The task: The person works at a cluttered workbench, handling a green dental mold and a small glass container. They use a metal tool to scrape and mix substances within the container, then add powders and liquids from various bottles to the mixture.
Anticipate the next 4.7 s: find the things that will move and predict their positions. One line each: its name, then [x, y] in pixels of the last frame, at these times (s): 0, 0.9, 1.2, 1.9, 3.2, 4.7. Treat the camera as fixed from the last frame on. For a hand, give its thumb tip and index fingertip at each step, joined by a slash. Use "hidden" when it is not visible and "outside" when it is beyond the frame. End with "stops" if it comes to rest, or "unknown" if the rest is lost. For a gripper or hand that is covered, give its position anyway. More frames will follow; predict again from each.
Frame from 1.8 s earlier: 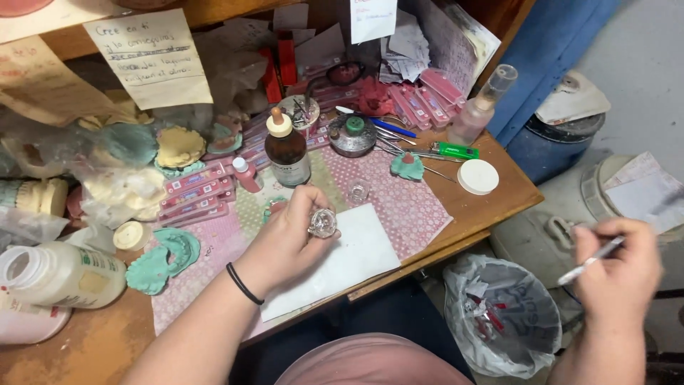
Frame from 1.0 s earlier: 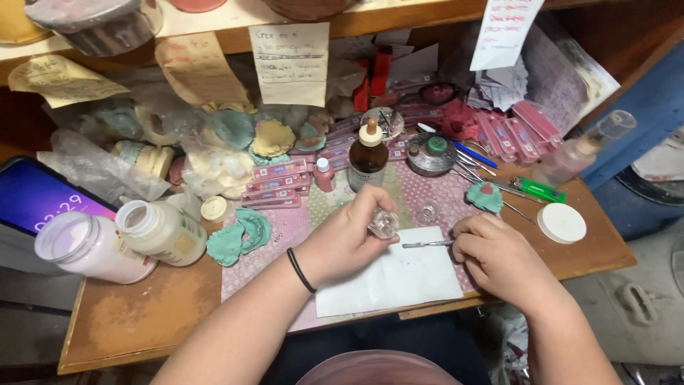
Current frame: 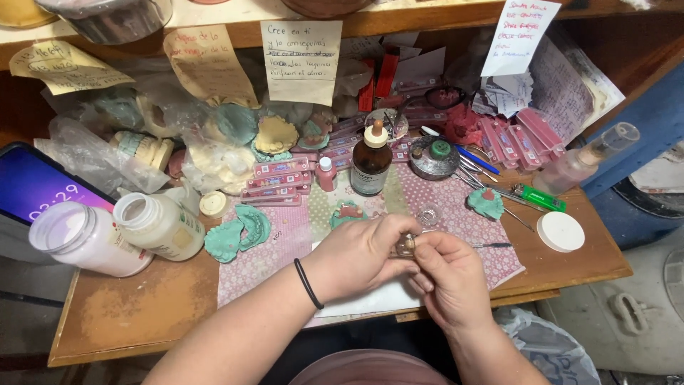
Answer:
left hand: [415, 268]/[411, 231] [419, 268]/[425, 238] [420, 276]/[425, 234] [420, 261]/[428, 233] stops
right hand: [419, 249]/[416, 246] [428, 268]/[420, 264] [430, 267]/[421, 260] [430, 264]/[425, 262] [435, 264]/[429, 251] [434, 264]/[427, 255]

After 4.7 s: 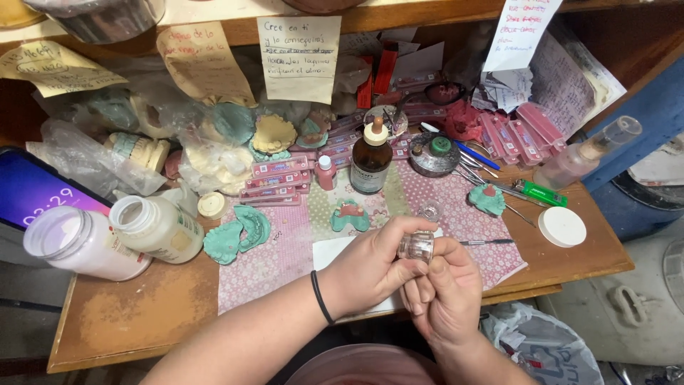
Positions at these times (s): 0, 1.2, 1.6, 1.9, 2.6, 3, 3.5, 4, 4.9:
small glass mixing cup: [416, 247] [419, 245] [415, 247] [418, 249] [398, 237] [395, 236] [383, 225] [383, 229] [407, 254]
left hand: [423, 262]/[429, 227] [424, 263]/[433, 223] [425, 258]/[431, 244] [421, 267]/[431, 227] [411, 257]/[416, 227] [407, 240]/[416, 224] [387, 241]/[387, 214] [386, 244]/[385, 215] [404, 264]/[421, 238]
right hand: [435, 262]/[428, 254] [437, 261]/[429, 251] [431, 269]/[429, 266] [439, 264]/[431, 254] [530, 317]/[542, 313] [482, 311]/[514, 321] [356, 338]/[363, 276] [512, 303]/[582, 282] [408, 273]/[411, 253]

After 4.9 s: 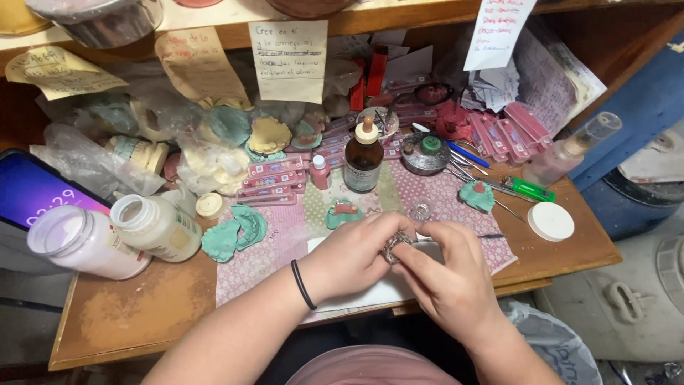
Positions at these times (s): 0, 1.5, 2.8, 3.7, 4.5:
left hand: [394, 258]/[411, 233] [411, 258]/[426, 225] [393, 238]/[410, 223] [391, 255]/[407, 228] [404, 258]/[405, 219]
right hand: [397, 265]/[400, 246] [420, 254]/[411, 256] [399, 264]/[398, 243] [388, 259]/[403, 250] [426, 257]/[430, 246]

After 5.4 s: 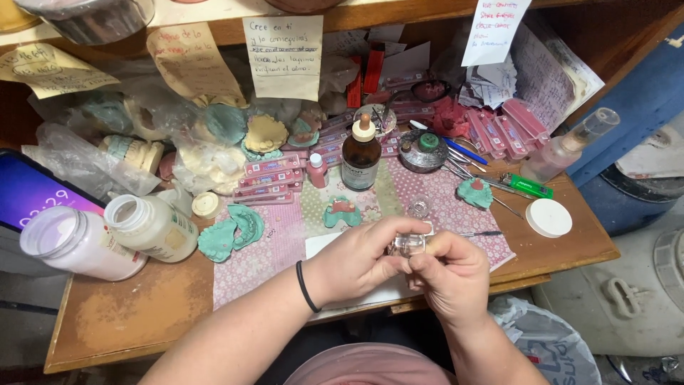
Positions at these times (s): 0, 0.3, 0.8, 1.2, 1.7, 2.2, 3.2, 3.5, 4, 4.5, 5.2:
small glass mixing cup: [407, 245] [406, 240] [407, 238] [409, 241] [390, 225] [393, 231] [389, 236] [369, 213] [379, 252] [378, 254] [378, 260]
metal spatula: [466, 234] [466, 234] [466, 234] [466, 234] [466, 234] [466, 234] [466, 234] [466, 234] [442, 248] [463, 268] [421, 337]
left hand: [408, 261]/[422, 229] [408, 253]/[420, 224] [407, 252]/[418, 221] [409, 253]/[421, 223] [379, 222]/[403, 213] [395, 235]/[406, 218] [381, 247]/[406, 227] [379, 231]/[386, 195] [384, 271]/[381, 241] [389, 273]/[368, 252] [377, 295]/[358, 306]
right hand: [415, 258]/[420, 266] [425, 246]/[422, 253] [420, 250]/[420, 248] [424, 255]/[418, 243] [429, 258]/[441, 254] [393, 251]/[391, 245] [391, 252]/[390, 244] [432, 233]/[443, 257] [470, 245]/[456, 231] [477, 271]/[460, 246] [424, 298]/[429, 287]

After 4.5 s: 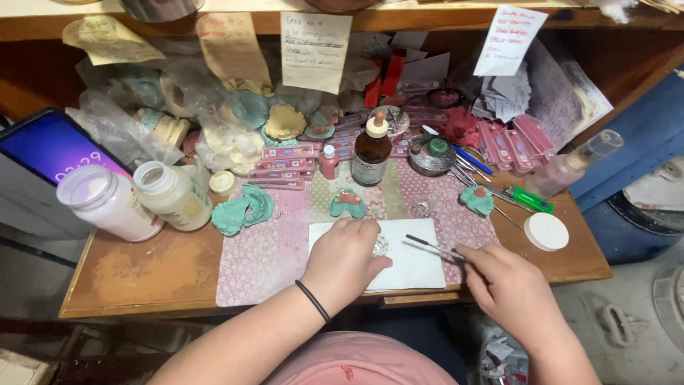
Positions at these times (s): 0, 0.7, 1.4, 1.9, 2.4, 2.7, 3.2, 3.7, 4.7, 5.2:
metal spatula: [454, 255] [411, 281] [297, 288] [386, 224] [391, 237] [394, 245] [386, 267] [413, 246] [445, 257] [456, 246]
clear jar of pale pink powder: [109, 204] [109, 204] [109, 204] [108, 204] [115, 207] [141, 253] [308, 264] [339, 254] [322, 247] [307, 248]
left hand: [387, 265]/[369, 242] [373, 279]/[355, 287] [270, 291]/[255, 304] [133, 224]/[77, 211] [139, 223]/[75, 195] [163, 274]/[94, 235] [299, 292]/[286, 234] [327, 281]/[323, 222] [312, 272]/[307, 217] [302, 276]/[291, 219]
right hand: [471, 272]/[458, 247] [417, 287]/[423, 277] [328, 282]/[331, 272] [391, 267]/[382, 266] unknown

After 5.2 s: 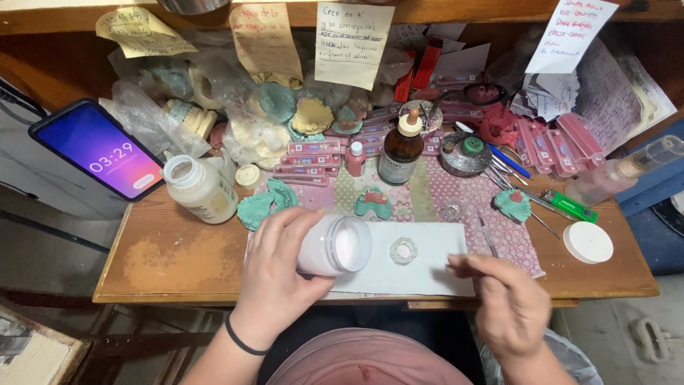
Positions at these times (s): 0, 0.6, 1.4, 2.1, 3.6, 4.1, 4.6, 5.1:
metal spatula: [495, 255] [441, 241] [446, 244] [427, 284] [426, 299] [421, 249] [448, 238] [458, 252]
clear jar of pale pink powder: [333, 245] [328, 249] [341, 253] [341, 262] [343, 254] [250, 253] [137, 208] [124, 210]
left hand: [328, 274]/[320, 216] [324, 279]/[314, 220] [334, 281]/[327, 222] [334, 278]/[328, 229] [339, 282]/[329, 225] [267, 277]/[228, 226] [179, 218]/[97, 199] [238, 194]/[149, 160]
right hand: [479, 277]/[467, 261] [403, 268]/[429, 254] [401, 278]/[432, 253] [426, 279]/[407, 277] [447, 339]/[431, 309] [456, 289]/[442, 270] [485, 290]/[471, 258] [494, 304]/[485, 269]

